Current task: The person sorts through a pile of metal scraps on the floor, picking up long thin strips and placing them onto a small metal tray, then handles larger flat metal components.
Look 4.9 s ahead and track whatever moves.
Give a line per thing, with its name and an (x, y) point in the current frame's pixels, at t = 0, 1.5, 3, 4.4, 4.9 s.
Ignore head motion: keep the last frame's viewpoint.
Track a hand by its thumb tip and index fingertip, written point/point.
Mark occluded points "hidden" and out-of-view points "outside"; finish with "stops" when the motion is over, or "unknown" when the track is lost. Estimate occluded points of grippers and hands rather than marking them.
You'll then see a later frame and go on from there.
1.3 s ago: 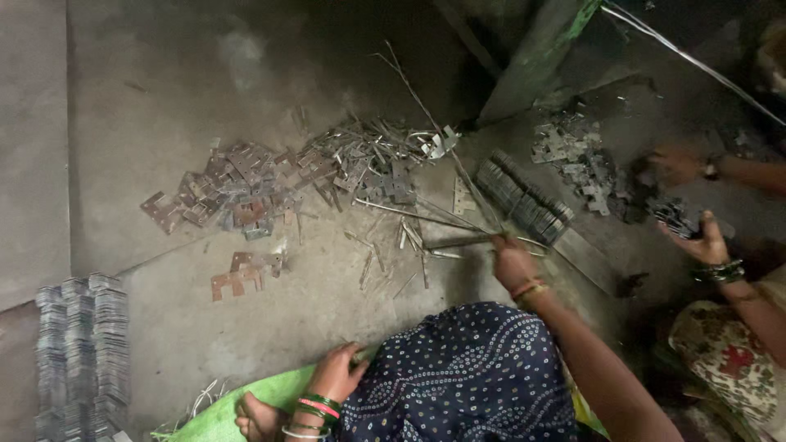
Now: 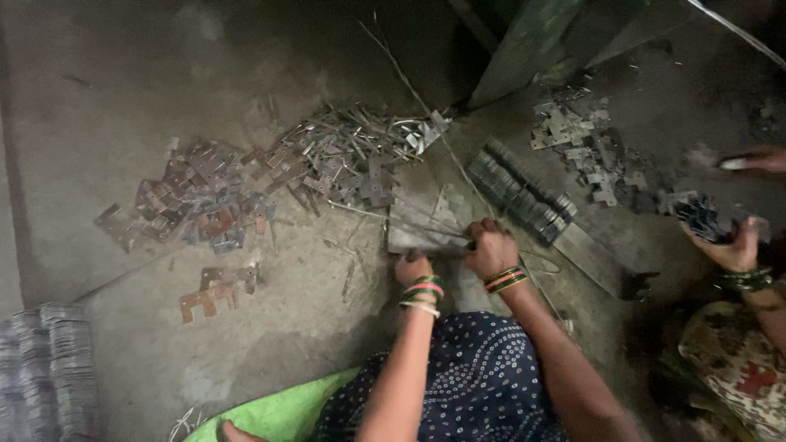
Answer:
flat square metal tray: (427, 225) (302, 277) (302, 277) (324, 275) (311, 295)
U-shaped metal wire with hooked ends: (424, 225) (424, 225) (424, 225) (404, 228) (422, 221)
left hand: (413, 245)/(410, 249) (301, 319)/(285, 310) (311, 314)/(312, 309) (272, 310)/(275, 314) (257, 312)/(256, 323)
right hand: (472, 250)/(471, 236) (353, 294)/(348, 284) (342, 276)/(353, 246) (449, 244)/(450, 221) (451, 239)/(448, 226)

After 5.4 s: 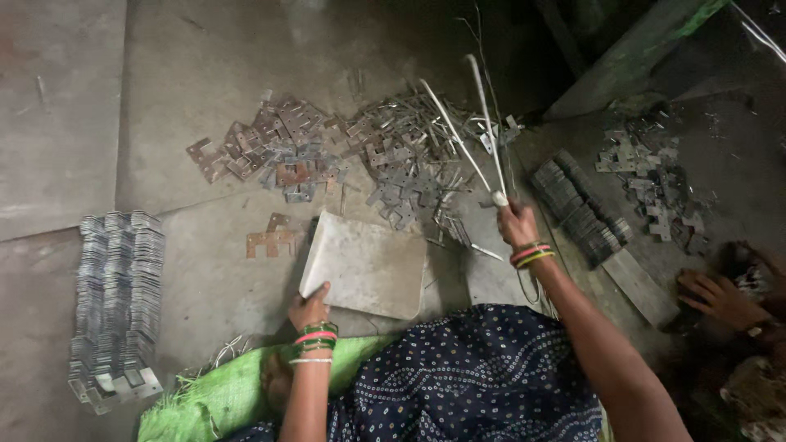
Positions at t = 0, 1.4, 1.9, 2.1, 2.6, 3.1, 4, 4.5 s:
U-shaped metal wire with hooked ends: (494, 184) (511, 194) (369, 294) (287, 258) (265, 259) (227, 254) (223, 261) (214, 260)
long dark twisted wire: (501, 138) (501, 138) (501, 138) (509, 147) (454, 155) stops
left hand: (325, 282)/(317, 287) (320, 289)/(313, 298) (361, 271)/(346, 256) (333, 266)/(320, 253) (320, 277)/(307, 263) (307, 289)/(292, 274) (298, 290)/(284, 276) (293, 290)/(277, 274)
right hand: (500, 204)/(495, 211) (494, 191)/(494, 183) (419, 239)/(401, 219) (513, 195)/(513, 197) (487, 167)/(491, 155) (496, 116)/(533, 104) (521, 147)/(525, 149) (523, 132)/(531, 140)

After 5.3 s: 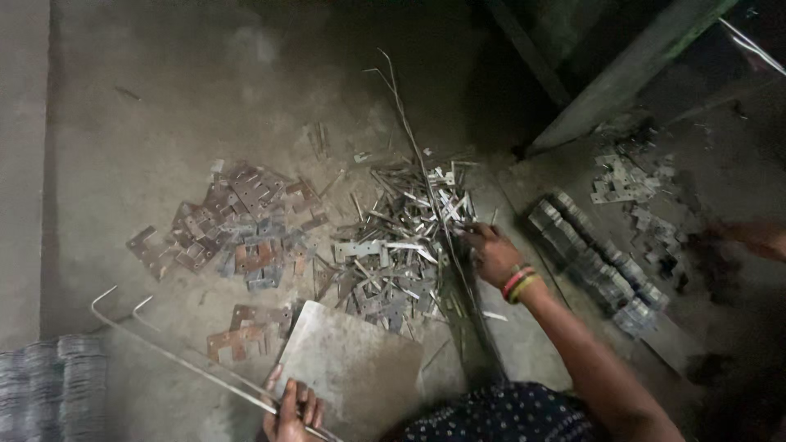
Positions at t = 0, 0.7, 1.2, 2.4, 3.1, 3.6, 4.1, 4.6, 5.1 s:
U-shaped metal wire with hooked ends: (215, 374) (230, 370) (228, 376) (193, 370) (182, 370) (240, 370) (264, 379) (265, 377) (249, 379)
long dark twisted wire: (442, 221) (442, 221) (442, 221) (442, 221) (428, 214) (433, 235) (462, 253) (519, 219) (517, 183)
left hand: (290, 387)/(276, 370) (298, 382)/(286, 363) (296, 383)/(284, 365) (287, 399)/(271, 378) (279, 398)/(262, 379) (298, 376)/(285, 355) (309, 380)/(296, 358) (309, 376)/(296, 355) (308, 387)/(298, 367)
right hand: (476, 257)/(465, 231) (494, 233)/(490, 223) (495, 272)/(488, 267) (484, 141)/(491, 143) (414, 137)/(411, 128) (504, 316)/(506, 290) (547, 323)/(547, 315) (531, 284)/(538, 264) (407, 188)/(401, 180)

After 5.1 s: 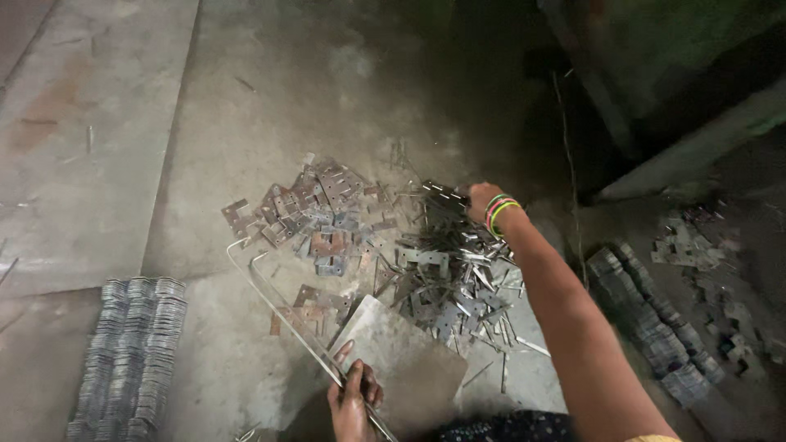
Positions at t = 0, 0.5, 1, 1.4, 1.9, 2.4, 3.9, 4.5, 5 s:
flat square metal tray: (400, 359) (400, 359) (400, 359) (400, 359) (400, 359) (400, 359) (400, 359) (341, 357) (335, 376)
U-shaped metal wire with hooked ends: (309, 344) (294, 338) (273, 328) (268, 320) (293, 356) (304, 378) (284, 311) stops
left hand: (359, 363)/(350, 345) (349, 368)/(340, 350) (344, 377)/(333, 362) (341, 372)/(333, 359) (342, 356)/(333, 341) (333, 353)/(331, 348) (328, 362)/(309, 365) (265, 320)/(245, 318) (430, 323)/(397, 323)
right hand: (470, 207)/(465, 199) (471, 173)/(474, 168) (476, 150)/(478, 143) (424, 165)/(403, 147) (483, 249)/(465, 231) (539, 315)/(539, 288) (536, 324)/(539, 303) (576, 326)/(577, 308) (534, 323)/(535, 309)

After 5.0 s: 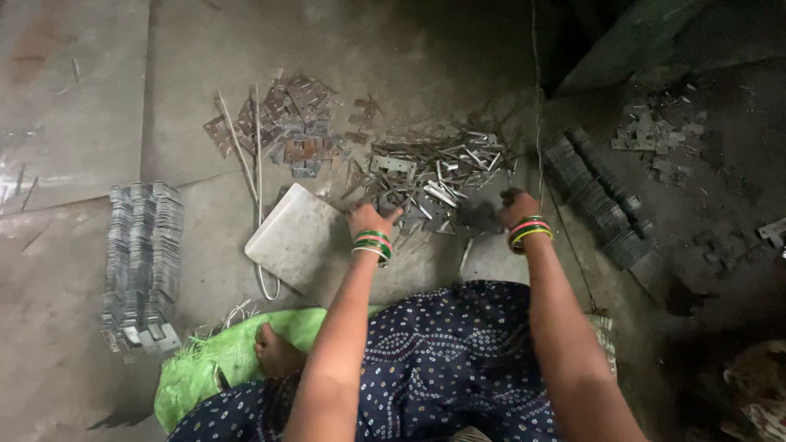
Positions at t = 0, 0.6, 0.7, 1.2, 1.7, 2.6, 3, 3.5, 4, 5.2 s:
handful of flat notched metal hinge plates: hidden (417, 212) (415, 205) (419, 190) (422, 189) (425, 208) (417, 213) (416, 209) (401, 217) (392, 241)
left hand: (402, 211)/(374, 214) (417, 213)/(398, 205) (409, 213)/(391, 204) (406, 202)/(398, 191) (392, 186)/(396, 182) (389, 194)/(382, 188) (414, 213)/(405, 202) (408, 209)/(395, 199) (390, 205)/(386, 202) (365, 221)/(395, 217)
right hand: (503, 207)/(505, 196) (452, 224)/(457, 206) (456, 220)/(462, 198) (446, 192)/(446, 177) (449, 185)/(445, 174) (457, 193)/(451, 186) (445, 190)/(446, 178) (437, 210)/(436, 201) (456, 204)/(450, 196) (468, 216)/(452, 199)

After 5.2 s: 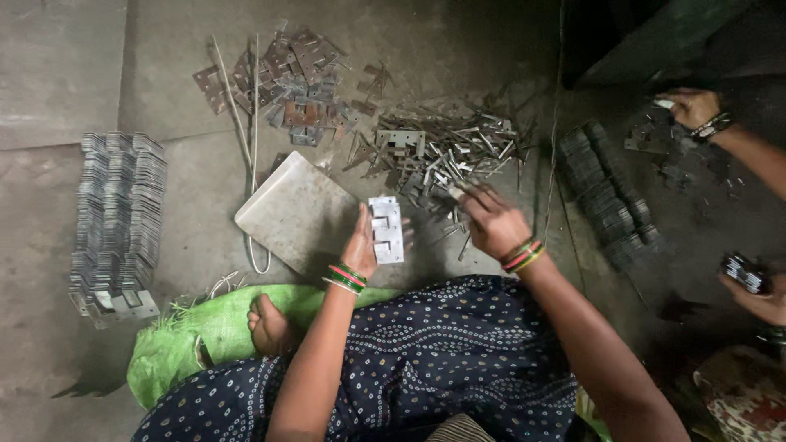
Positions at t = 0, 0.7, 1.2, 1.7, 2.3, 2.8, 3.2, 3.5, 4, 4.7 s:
handful of flat notched metal hinge plates: (387, 230) (376, 232) (377, 231) (359, 229) (367, 230) (349, 221) (333, 221) (332, 220) (334, 221) (359, 225)
left hand: (360, 205)/(392, 204) (352, 213)/(383, 209) (351, 208)/(382, 204) (320, 215)/(365, 206) (338, 210)/(381, 211) (338, 217)/(356, 203) (349, 230)/(330, 198) (344, 224)/(325, 199) (343, 223)/(326, 200) (367, 227)/(354, 203)
right hand: (475, 218)/(461, 198) (450, 193)/(453, 183) (433, 208)/(426, 192) (426, 161)/(423, 152) (408, 183)/(397, 161) (384, 177)/(395, 163) (379, 185)/(394, 157) (378, 187)/(391, 155) (445, 167)/(441, 154) (462, 192)/(456, 178)

